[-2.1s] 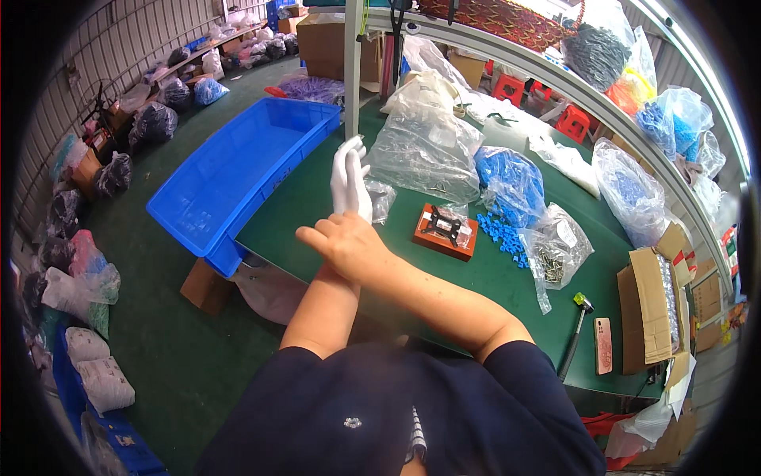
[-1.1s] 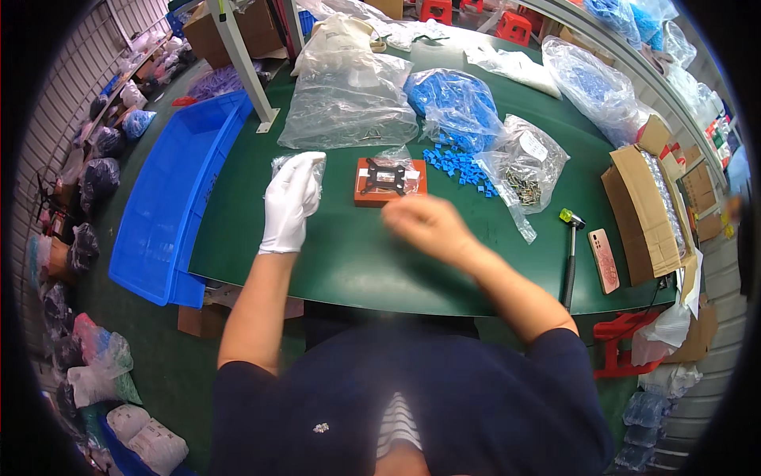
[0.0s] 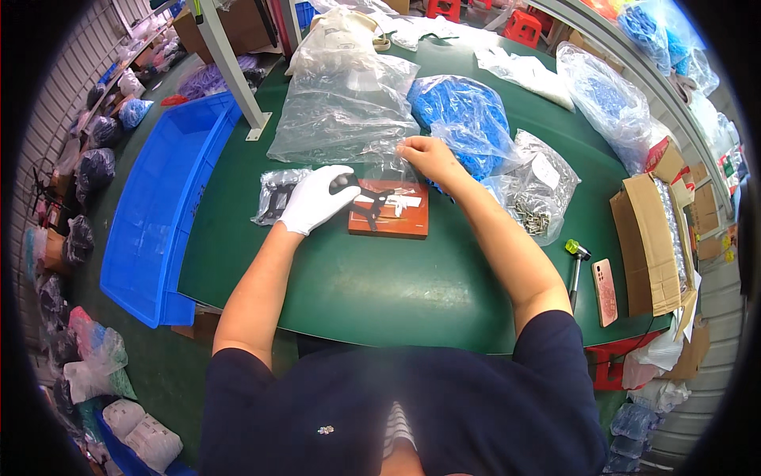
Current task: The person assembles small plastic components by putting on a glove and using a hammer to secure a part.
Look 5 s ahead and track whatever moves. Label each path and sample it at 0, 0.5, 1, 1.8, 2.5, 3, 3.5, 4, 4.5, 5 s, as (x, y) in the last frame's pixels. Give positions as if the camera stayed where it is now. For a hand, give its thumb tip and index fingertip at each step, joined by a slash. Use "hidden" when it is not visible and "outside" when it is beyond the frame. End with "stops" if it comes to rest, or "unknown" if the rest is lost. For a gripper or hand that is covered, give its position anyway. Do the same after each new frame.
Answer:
black X-shaped bracket: (366, 199) (375, 202) (367, 197) (309, 233) (394, 268) (400, 272) (393, 304) (403, 296) (389, 300) (407, 297)
small clear plastic bag: (388, 164) (373, 134) hidden hidden hidden hidden hidden hidden hidden hidden
small metal screw: hidden hidden hidden hidden hidden hidden (526, 224) (456, 261) (456, 262) hidden
left hand: (358, 194)/(347, 172) (373, 199)/(354, 182) (356, 181)/(350, 173) (302, 187)/(330, 214) (347, 250)/(387, 241) (361, 252)/(405, 243) (377, 276)/(398, 284) (398, 288)/(407, 273) (377, 267)/(395, 289) (392, 291)/(407, 274)
right hand: (395, 146)/(392, 148) (384, 120)/(384, 112) (466, 174)/(453, 170) (531, 258)/(522, 248) (530, 215)/(530, 211) (529, 215)/(530, 211) (524, 232)/(524, 225) (466, 257)/(461, 251) (466, 259)/(464, 250) (455, 257)/(454, 248)

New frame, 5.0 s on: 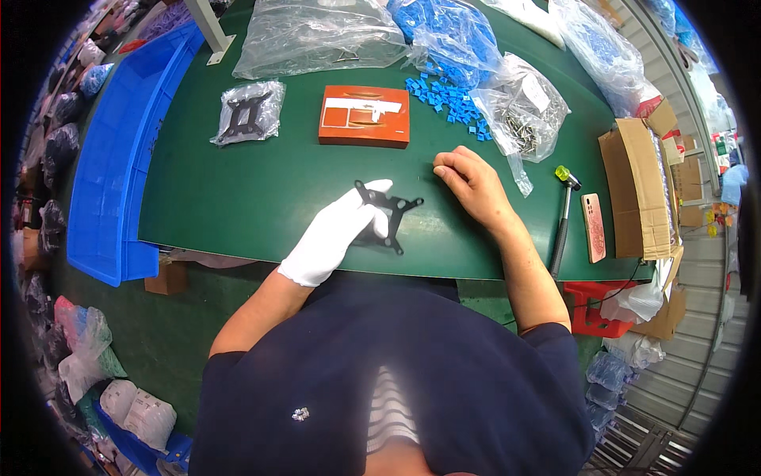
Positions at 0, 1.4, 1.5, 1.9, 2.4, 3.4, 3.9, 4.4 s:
black X-shaped bracket: (388, 214) (395, 260) (394, 258) (378, 264) (375, 270) (388, 265) hidden hidden
left hand: (371, 206)/(386, 188) (379, 255)/(393, 252) (379, 256)/(394, 251) (371, 270)/(378, 279) (367, 272)/(367, 285) (384, 273)/(383, 282) (389, 279)/(384, 284) (390, 283)/(384, 286)
right hand: (438, 172)/(437, 163) (396, 231)/(387, 221) (397, 232)/(387, 222) (386, 248)/(378, 243) (378, 260)/(373, 251) (417, 215)/(421, 214) (403, 267)/(391, 261) (403, 271)/(394, 269)

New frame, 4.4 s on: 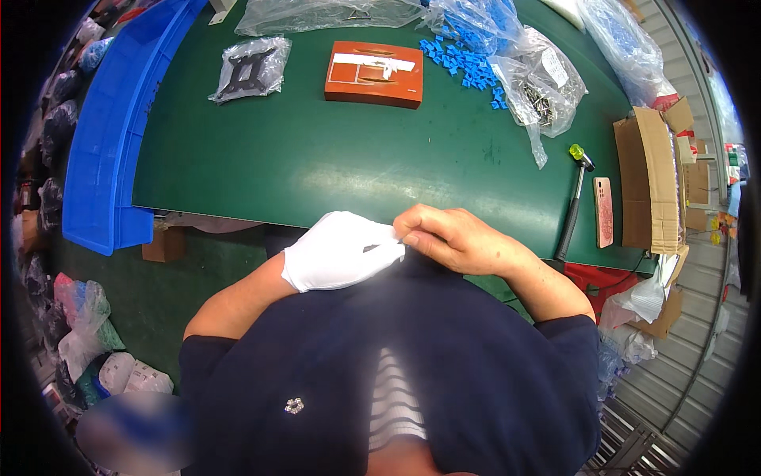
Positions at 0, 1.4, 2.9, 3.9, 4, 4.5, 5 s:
right hand: (409, 238)/(400, 235) (415, 237)/(406, 232) (416, 248)/(404, 238) (419, 248)/(407, 238) (418, 251)/(406, 241) (417, 259)/(403, 250) (422, 252)/(409, 243)

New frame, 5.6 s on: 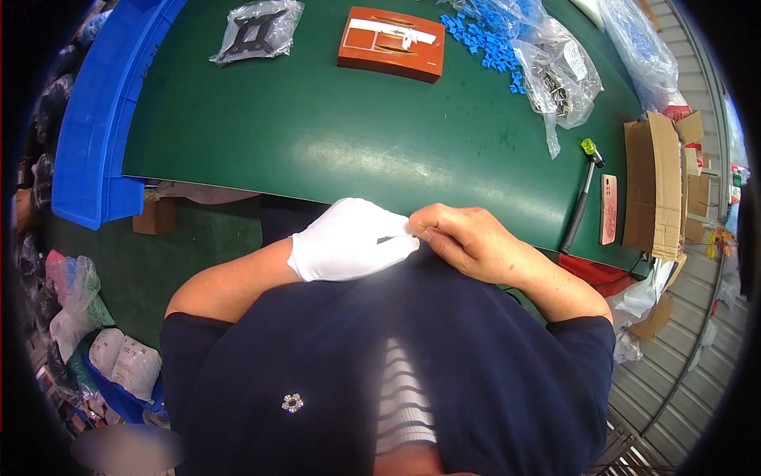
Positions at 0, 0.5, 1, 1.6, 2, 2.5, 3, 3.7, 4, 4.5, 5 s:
black X-shaped bracket: hidden (408, 232) (365, 152) (437, 156) (436, 151) (431, 149) (431, 150) (431, 155) (432, 154) (434, 152) (438, 157)
small blue plastic clip: hidden hidden (322, 180) (392, 175) (389, 157) (385, 157) (385, 160) (385, 165) (385, 165) (389, 163) hidden
left hand: (407, 244)/(408, 241) (406, 248)/(403, 242) (316, 151)/(365, 126) (422, 126)/(440, 130) (427, 119)/(443, 122) (417, 117)/(437, 120) (418, 119)/(437, 123) (419, 124)/(437, 130) (417, 123)/(437, 125) (421, 130)/(436, 118) (430, 137)/(441, 127)
right hand: (426, 237)/(411, 224) (414, 222)/(400, 202) (519, 110)/(516, 99) (538, 101)/(540, 104) (542, 94)/(543, 95) (540, 75)/(541, 65) (523, 68)/(532, 56) (550, 113)/(554, 102) (537, 147)/(537, 138) (511, 115)/(512, 106) (490, 127)/(486, 98)

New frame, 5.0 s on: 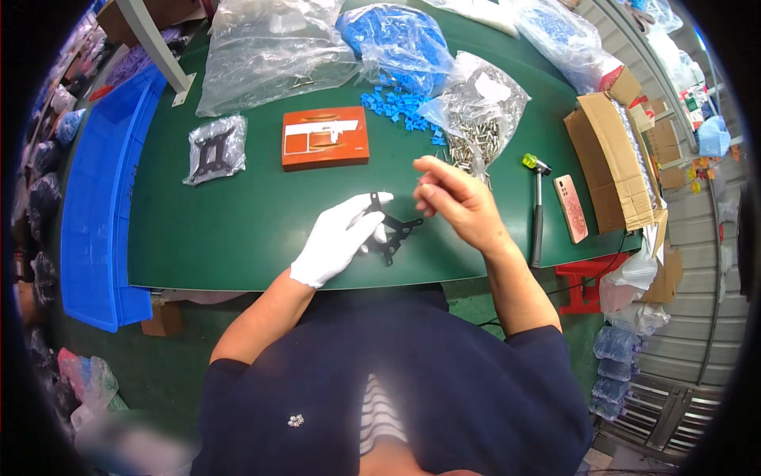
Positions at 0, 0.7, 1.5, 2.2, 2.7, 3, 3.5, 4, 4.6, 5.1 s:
black X-shaped bracket: (390, 228) (363, 235) (371, 279) (371, 274) (369, 281) stops
small metal screw: (420, 181) (372, 224) (370, 249) (369, 268) hidden hidden hidden (362, 255) (363, 255) (365, 263)
small blue plastic clip: hidden hidden hidden hidden hidden hidden hidden hidden (436, 135) (405, 169)
left hand: (376, 214)/(387, 201) (377, 228)/(374, 219) (365, 285)/(370, 293) (366, 283)/(370, 288) (365, 288)/(367, 294) (365, 287)/(367, 289) (366, 287)/(367, 287) (359, 267)/(365, 277) (359, 266)/(366, 278) (360, 274)/(366, 284)
right hand: (425, 188)/(415, 163) (380, 222)/(380, 212) (375, 273)/(369, 265) (377, 262)/(372, 259) (372, 266)/(367, 264) (372, 268)/(365, 263) (373, 270)/(366, 262) (441, 139)/(444, 137) (442, 141)/(434, 133) (412, 167)/(404, 161)

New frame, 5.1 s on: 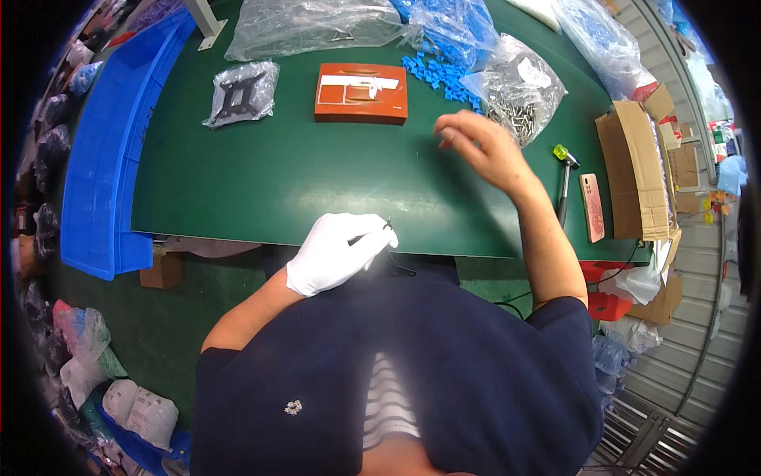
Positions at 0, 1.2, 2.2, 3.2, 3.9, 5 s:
black X-shaped bracket: (389, 243) (400, 262) (401, 264) hidden (401, 256) (395, 247)
small metal screw: (389, 223) (398, 240) hidden hidden (403, 249) hidden
small blue plastic clip: (441, 134) (401, 235) hidden hidden (440, 204) (403, 219)
left hand: (383, 233)/(386, 245) (398, 251)/(386, 259) (399, 255)/(388, 261) (401, 267)/(386, 270) (400, 261)/(396, 270) (393, 249)/(392, 263)
right hand: (449, 133)/(441, 127) (414, 234)/(407, 230) (414, 238)/(401, 234) (413, 255)/(409, 254) (450, 210)/(446, 206) (404, 235)/(400, 227)

